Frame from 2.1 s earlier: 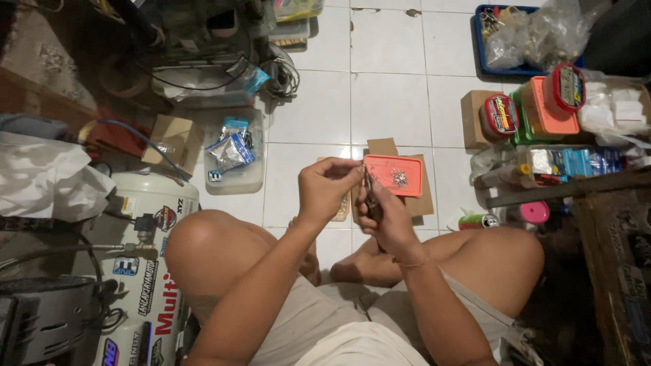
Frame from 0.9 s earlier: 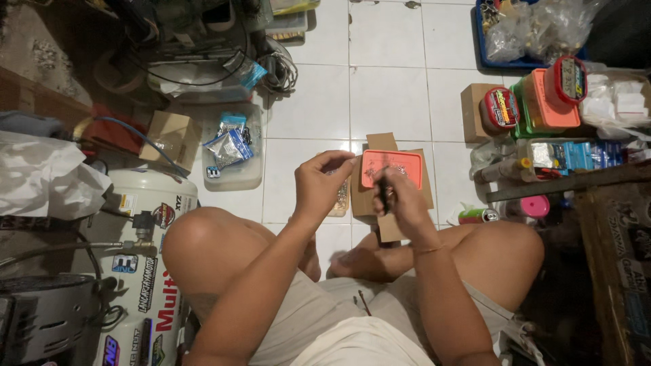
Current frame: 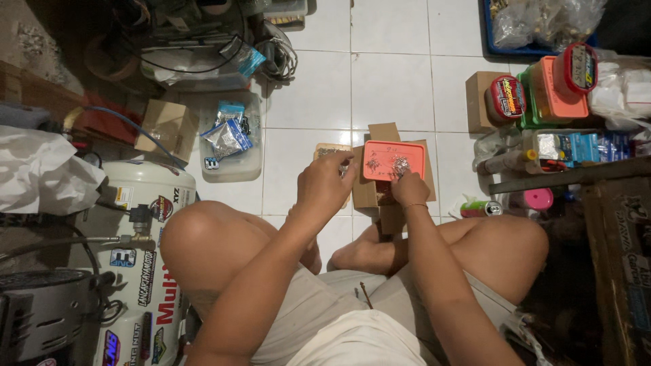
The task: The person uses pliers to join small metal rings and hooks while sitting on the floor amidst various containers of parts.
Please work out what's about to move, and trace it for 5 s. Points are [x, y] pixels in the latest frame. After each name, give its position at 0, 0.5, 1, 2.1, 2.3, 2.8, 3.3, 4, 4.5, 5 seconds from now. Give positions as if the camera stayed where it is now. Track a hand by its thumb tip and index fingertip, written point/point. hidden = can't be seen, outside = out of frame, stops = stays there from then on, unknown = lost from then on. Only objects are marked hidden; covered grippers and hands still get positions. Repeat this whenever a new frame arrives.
small metal pliers with dark handles: [398, 177] [396, 173] [382, 167] [381, 194] [372, 192] [376, 190] [406, 163] [380, 162] [388, 162] [395, 162]
left hand: [353, 164]/[351, 157] [358, 166]/[357, 157] [357, 151]/[357, 131] [366, 159]/[366, 149] [370, 162]/[370, 151] [367, 161]/[367, 150] [342, 145]/[345, 137] [344, 144]/[346, 132] [349, 144]/[350, 132] [351, 149]/[354, 139]
right hand: [393, 179]/[404, 179] [394, 178]/[401, 181] [377, 157]/[370, 170] [383, 175]/[371, 200] [376, 180]/[360, 193] [379, 176]/[365, 192] [397, 150]/[394, 167] [376, 167]/[380, 164] [381, 163]/[385, 163] [380, 162]/[383, 171]

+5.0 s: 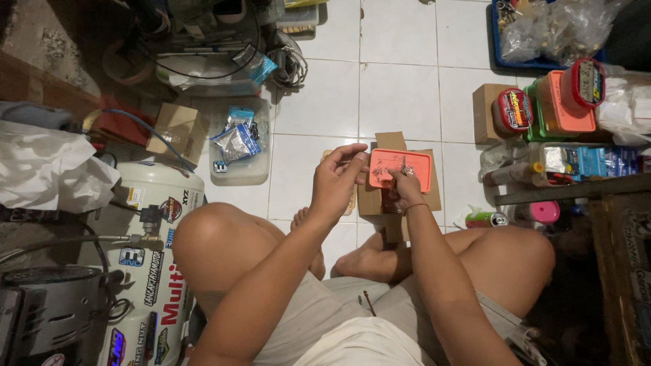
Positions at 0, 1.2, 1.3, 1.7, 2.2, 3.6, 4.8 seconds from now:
small metal pliers with dark handles: [403, 171] [395, 171] [389, 163] [383, 159] [402, 148] [379, 187] [375, 186]
left hand: [363, 156]/[365, 147] [366, 158]/[367, 149] [368, 159]/[368, 149] [369, 156]/[371, 146] [371, 160]/[368, 148] [371, 167]/[366, 158] [366, 169]/[365, 160]
right hand: [388, 170]/[391, 180] [384, 171]/[387, 176] [383, 166]/[387, 166] [382, 166]/[381, 158] [384, 147]/[386, 150] [387, 186]/[379, 162] [386, 180]/[371, 188]

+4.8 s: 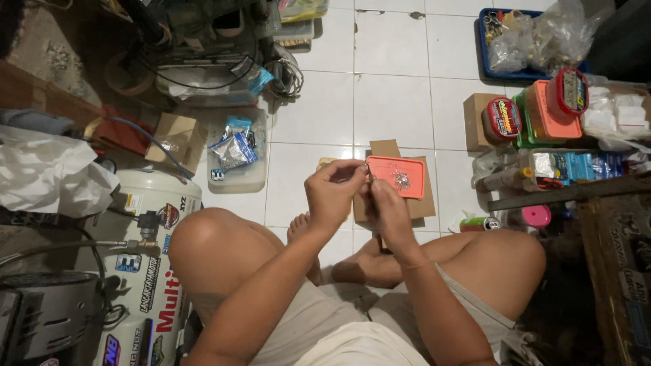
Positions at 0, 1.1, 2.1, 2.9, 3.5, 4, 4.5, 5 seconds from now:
small metal pliers with dark handles: [370, 189] [371, 184] [413, 181] [397, 186] [395, 184] [378, 191] [377, 200] [376, 201]
left hand: [361, 172]/[361, 163] [364, 172]/[366, 166] [356, 177]/[354, 169] [358, 178]/[357, 171] [356, 178]/[356, 170] [368, 163]/[367, 151] [377, 169]/[373, 159] [373, 172]/[372, 163]
right hand: [381, 183]/[367, 191] [371, 185]/[371, 191] [414, 171]/[410, 177] [396, 189]/[405, 191] [393, 186]/[399, 192] [382, 176]/[365, 193] [381, 187]/[363, 199] [380, 187]/[361, 198]

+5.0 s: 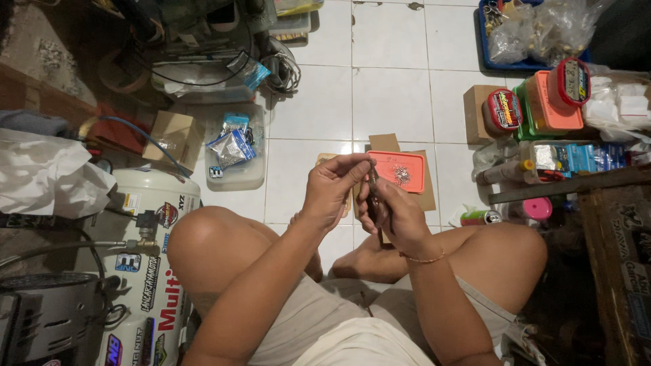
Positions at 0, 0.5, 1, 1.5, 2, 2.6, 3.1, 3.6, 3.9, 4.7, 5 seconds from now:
small metal pliers with dark handles: [375, 195] [376, 197] [377, 194] [416, 159] [377, 172] [393, 166] [401, 166] [386, 170] [398, 158] [401, 162] [384, 177]
left hand: [371, 166]/[370, 157] [371, 164]/[371, 157] [375, 167]/[374, 155] [345, 151]/[345, 140] [344, 150]/[344, 140] [348, 150]/[348, 138] [348, 152]/[348, 140] [352, 154]/[352, 143] [353, 154]/[354, 143] [361, 161]/[364, 149] [370, 164]/[369, 154]
right hand: [380, 181]/[361, 192] [382, 182]/[360, 191] [385, 180]/[365, 196] [400, 157]/[405, 169] [371, 179]/[375, 166] [380, 166]/[385, 165] [390, 167]/[392, 165] [379, 173]/[384, 171] [381, 158]/[385, 162] [379, 160]/[385, 140] [391, 177]/[380, 154]

